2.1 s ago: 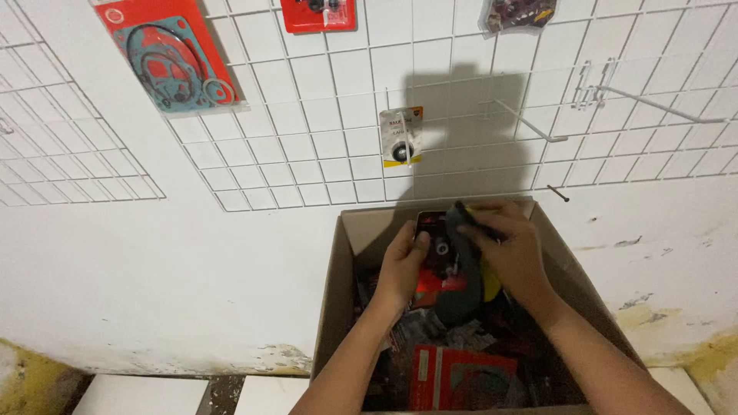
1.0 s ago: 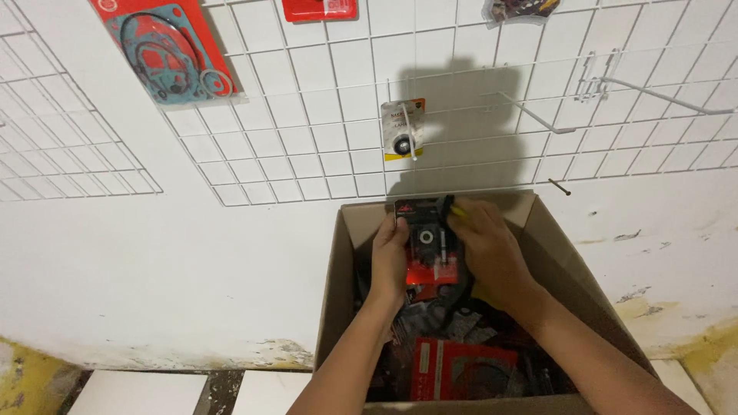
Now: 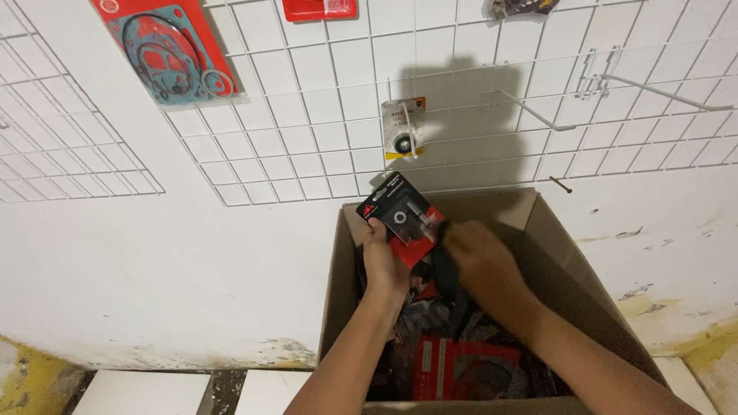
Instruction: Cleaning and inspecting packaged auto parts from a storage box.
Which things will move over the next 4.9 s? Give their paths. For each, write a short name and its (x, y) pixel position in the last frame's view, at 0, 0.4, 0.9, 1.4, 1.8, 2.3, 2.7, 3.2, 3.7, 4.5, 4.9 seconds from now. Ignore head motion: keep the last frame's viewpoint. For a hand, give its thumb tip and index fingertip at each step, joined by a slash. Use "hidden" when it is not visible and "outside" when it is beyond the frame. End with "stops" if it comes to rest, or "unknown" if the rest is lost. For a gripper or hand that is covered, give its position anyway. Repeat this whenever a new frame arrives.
black and red carded auto part pack: (401, 220) (406, 220) (411, 225) (433, 229) (426, 227) (414, 218) (403, 214) (426, 223) (427, 232) (427, 243) (431, 239)
yellow and gray cleaning cloth: (449, 280) (448, 290) (450, 295) (439, 279) (440, 289) (441, 296) (460, 294) (468, 280) (459, 287) (455, 266) (480, 247)
left hand: (367, 205)/(368, 218) (371, 214)/(370, 207) (366, 202)/(385, 208) (369, 218)/(408, 229) (384, 222)/(427, 215) (384, 193)/(375, 205) (371, 205)/(366, 206) (408, 208)/(395, 207) (408, 210)/(396, 209) (419, 217)/(408, 214) (398, 213)/(390, 213)
right hand: (456, 246)/(444, 240) (453, 249)/(438, 248) (446, 265)/(433, 265) (431, 258)/(421, 247) (432, 263)/(421, 251) (431, 261)/(414, 252) (457, 245)/(445, 238) (446, 258)/(424, 240) (449, 247)/(429, 234) (454, 241)/(422, 222) (480, 208)/(484, 189)

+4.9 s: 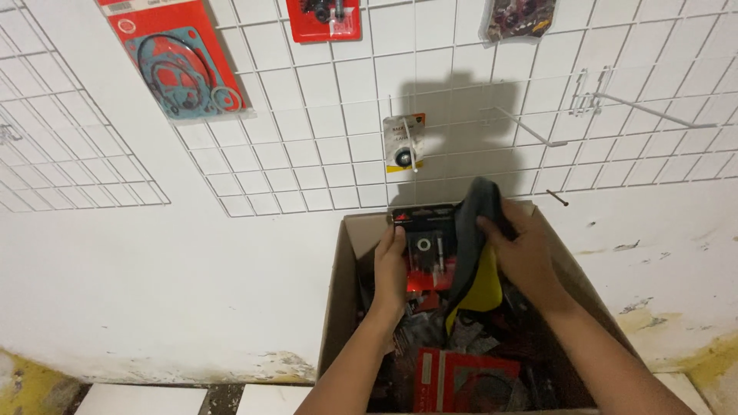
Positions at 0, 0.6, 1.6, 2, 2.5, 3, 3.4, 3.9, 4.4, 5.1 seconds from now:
black and red carded auto part pack: (429, 248) (429, 242) (424, 249) (411, 226) (448, 241) (446, 256) (443, 265) (434, 247) (403, 231) (409, 228)
yellow and gray cleaning cloth: (476, 256) (458, 283) (454, 302) (473, 289) (470, 289) (470, 295) (469, 300) (471, 298) (448, 324) (470, 293)
left hand: (397, 223)/(389, 223) (428, 228)/(429, 218) (400, 219)/(390, 215) (375, 213)/(383, 220) (449, 225)/(441, 218) (450, 238)/(445, 235) (436, 253)/(445, 247) (407, 228)/(402, 216) (367, 232)/(387, 222) (378, 212)/(372, 212)
right hand: (476, 218)/(480, 200) (463, 220)/(470, 211) (467, 263)/(454, 247) (477, 238)/(497, 208) (464, 245)/(450, 224) (454, 239)/(441, 222) (459, 239)/(445, 229) (473, 245)/(458, 228) (430, 297)/(417, 280) (476, 231)/(478, 218)

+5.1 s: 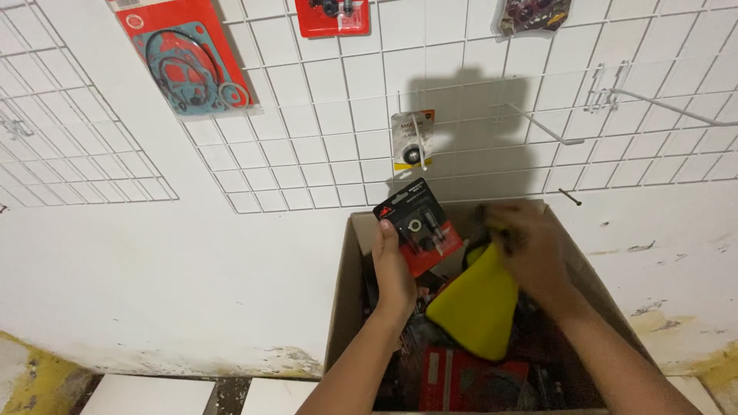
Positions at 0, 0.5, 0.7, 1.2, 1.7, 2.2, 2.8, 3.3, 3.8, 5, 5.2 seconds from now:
black and red carded auto part pack: (417, 227) (444, 250) (433, 244) (442, 247) (438, 253) (452, 242) (425, 236) (428, 227) (403, 225) (419, 230) (430, 245)
yellow and gray cleaning cloth: (479, 294) (479, 301) (468, 298) (477, 308) (482, 305) (457, 336) (462, 329) (452, 328) (451, 324) (473, 291) (471, 299)
left hand: (386, 211)/(380, 210) (420, 224)/(414, 222) (411, 217)/(406, 215) (424, 220)/(414, 223) (408, 214)/(417, 222) (408, 234)/(440, 223) (392, 228)/(406, 216) (387, 223)/(411, 215) (367, 222)/(363, 211) (388, 209)/(382, 207) (410, 215)/(404, 214)
right hand: (486, 230)/(488, 218) (466, 237)/(449, 236) (449, 261)/(442, 261) (455, 257)/(447, 254) (464, 242)/(456, 233) (436, 271)/(428, 252) (439, 286)/(427, 267) (435, 276)/(426, 264) (441, 271)/(437, 260) (462, 235)/(456, 233) (466, 232)/(460, 230)

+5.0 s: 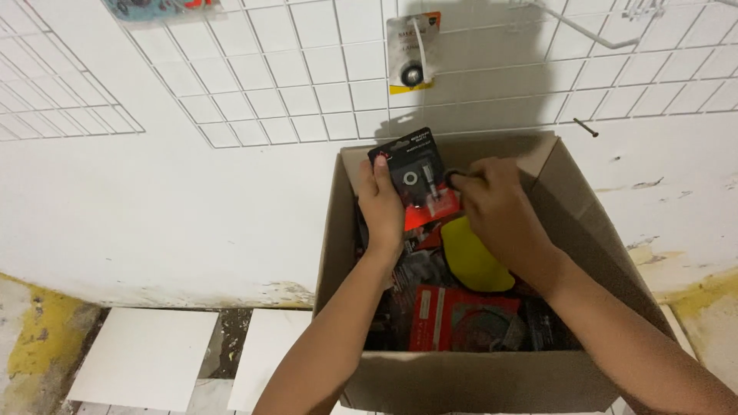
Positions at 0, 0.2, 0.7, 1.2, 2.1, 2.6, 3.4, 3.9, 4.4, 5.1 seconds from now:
black and red carded auto part pack: (415, 180) (427, 197) (432, 204) (431, 205) (447, 211) (446, 211) (446, 218) (433, 205) (443, 212) (402, 185)
yellow and gray cleaning cloth: (473, 248) (469, 256) (466, 260) (463, 261) (493, 264) (476, 269) (477, 268) (466, 256) (479, 255) (472, 272)
left hand: (380, 154)/(374, 152) (405, 162)/(399, 161) (415, 170)/(408, 162) (410, 171)/(401, 164) (408, 169)/(416, 171) (409, 175)/(405, 165) (411, 182)/(419, 214) (406, 169)/(397, 168) (419, 177)/(424, 175) (361, 163)/(385, 177)
right hand: (464, 186)/(457, 184) (468, 182)/(462, 180) (468, 188)/(462, 183) (468, 190)/(457, 187) (460, 186)/(454, 179) (462, 196)/(453, 188) (439, 206)/(434, 201) (461, 186)/(454, 181) (461, 179)/(449, 171) (455, 216)/(443, 214)

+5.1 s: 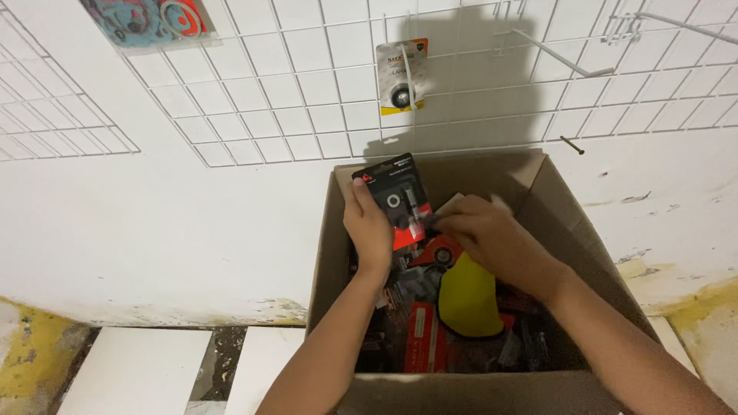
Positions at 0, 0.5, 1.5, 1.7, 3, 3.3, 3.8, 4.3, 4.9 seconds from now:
black and red carded auto part pack: (397, 202) (424, 208) (431, 223) (441, 216) (433, 229) (439, 244) (440, 236) (431, 229) (412, 219)
yellow and gray cleaning cloth: (468, 288) (449, 282) (449, 283) (464, 302) (461, 305) (462, 316) (464, 312) (464, 334) (455, 308)
left hand: (355, 181)/(380, 194) (389, 184)/(382, 191) (383, 169)/(408, 192) (387, 190)/(458, 185) (399, 180)/(420, 199) (396, 182)/(442, 218) (393, 181)/(401, 200) (391, 178)/(386, 202) (358, 180)/(369, 197)
right hand: (450, 232)/(438, 230) (449, 210)/(453, 184) (446, 208)/(441, 197) (424, 241)/(406, 228) (442, 237)/(438, 241) (456, 229)/(445, 230) (445, 250)/(432, 248) (427, 281)/(413, 283) (456, 230)/(445, 224)

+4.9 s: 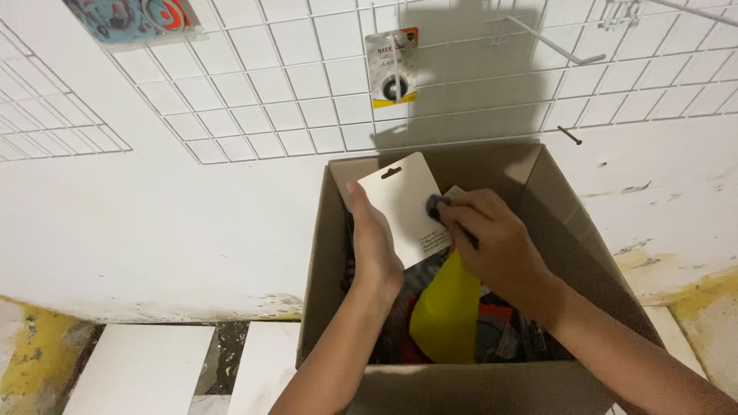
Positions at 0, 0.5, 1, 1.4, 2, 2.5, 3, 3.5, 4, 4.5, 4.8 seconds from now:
black and red carded auto part pack: (406, 210) (394, 203) (400, 201) (417, 210) (426, 221) (431, 226) (441, 237) (437, 237) (419, 221) (412, 216) (406, 211)
yellow and gray cleaning cloth: (449, 300) (441, 292) (434, 302) (451, 304) (454, 281) (456, 283) (466, 286) (457, 300) (452, 294) (458, 283) (454, 283)
left hand: (349, 170)/(363, 188) (328, 180)/(351, 190) (330, 178)/(353, 187) (361, 166)/(372, 179) (383, 164)/(398, 185) (387, 180)/(407, 188) (417, 184)/(425, 192) (417, 181)/(419, 194) (376, 173)/(389, 192) (363, 177)/(380, 185) (354, 180)/(362, 186)
right hand: (450, 220)/(438, 215) (445, 241)/(434, 226) (433, 252)/(413, 241) (430, 246)/(417, 235) (443, 205)/(440, 205) (444, 213)/(435, 206) (449, 207)/(436, 202) (444, 223)/(432, 221) (454, 221)/(441, 220) (455, 232)/(435, 230) (442, 234)/(424, 235)

